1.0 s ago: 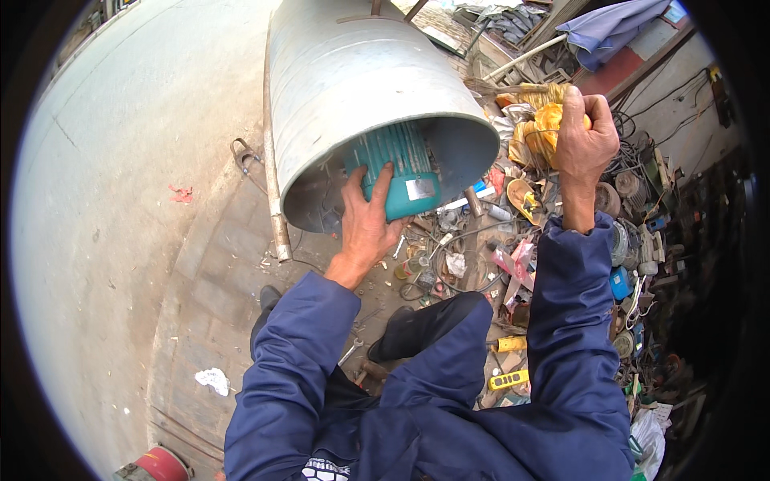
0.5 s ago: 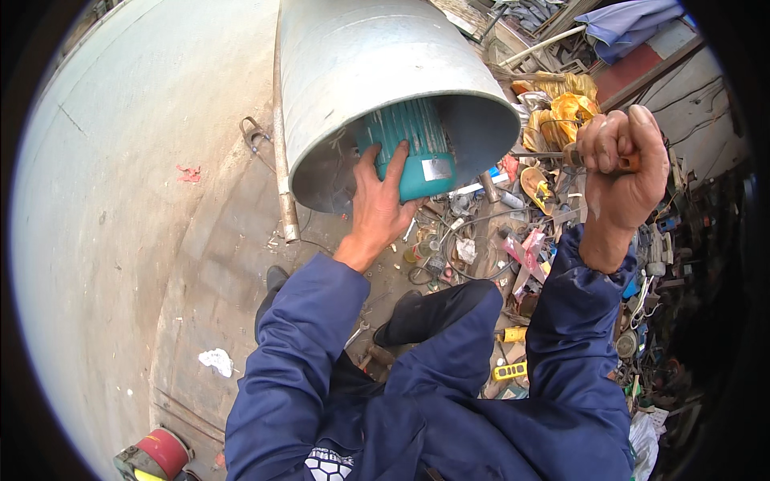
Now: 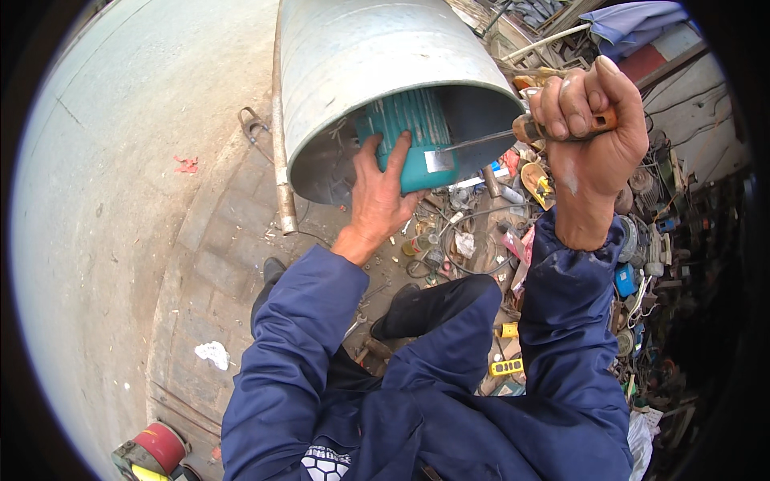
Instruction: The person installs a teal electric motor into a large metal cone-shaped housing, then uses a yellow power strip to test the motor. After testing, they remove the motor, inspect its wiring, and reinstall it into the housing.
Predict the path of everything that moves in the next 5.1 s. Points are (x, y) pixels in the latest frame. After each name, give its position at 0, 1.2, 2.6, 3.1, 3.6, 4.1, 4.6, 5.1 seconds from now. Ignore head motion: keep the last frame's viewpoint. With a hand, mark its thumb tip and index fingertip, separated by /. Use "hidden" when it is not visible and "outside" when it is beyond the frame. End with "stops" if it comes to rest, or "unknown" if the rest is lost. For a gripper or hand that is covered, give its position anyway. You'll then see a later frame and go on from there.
teal electric motor: (409, 141) (410, 143) (417, 150) (415, 154) (411, 146) (411, 149) (434, 182) (414, 206)
orange-handled screwdriver: (526, 129) (521, 114) (518, 90) (523, 95) (548, 118) (466, 186) (480, 210) (460, 233)
left hand: (423, 192)/(408, 134) (422, 193)/(409, 136) (427, 190)/(401, 138) (413, 193)/(402, 144) (421, 194)/(400, 144) (409, 178)/(380, 136) (437, 192)/(387, 163) (414, 207)/(376, 191)
right hand: (615, 64)/(605, 111) (617, 65)/(579, 65) (603, 23)/(573, 37) (607, 39)/(574, 45) (630, 78)/(602, 71) (454, 148)/(442, 155) (468, 204)/(455, 195) (446, 218)/(437, 220)

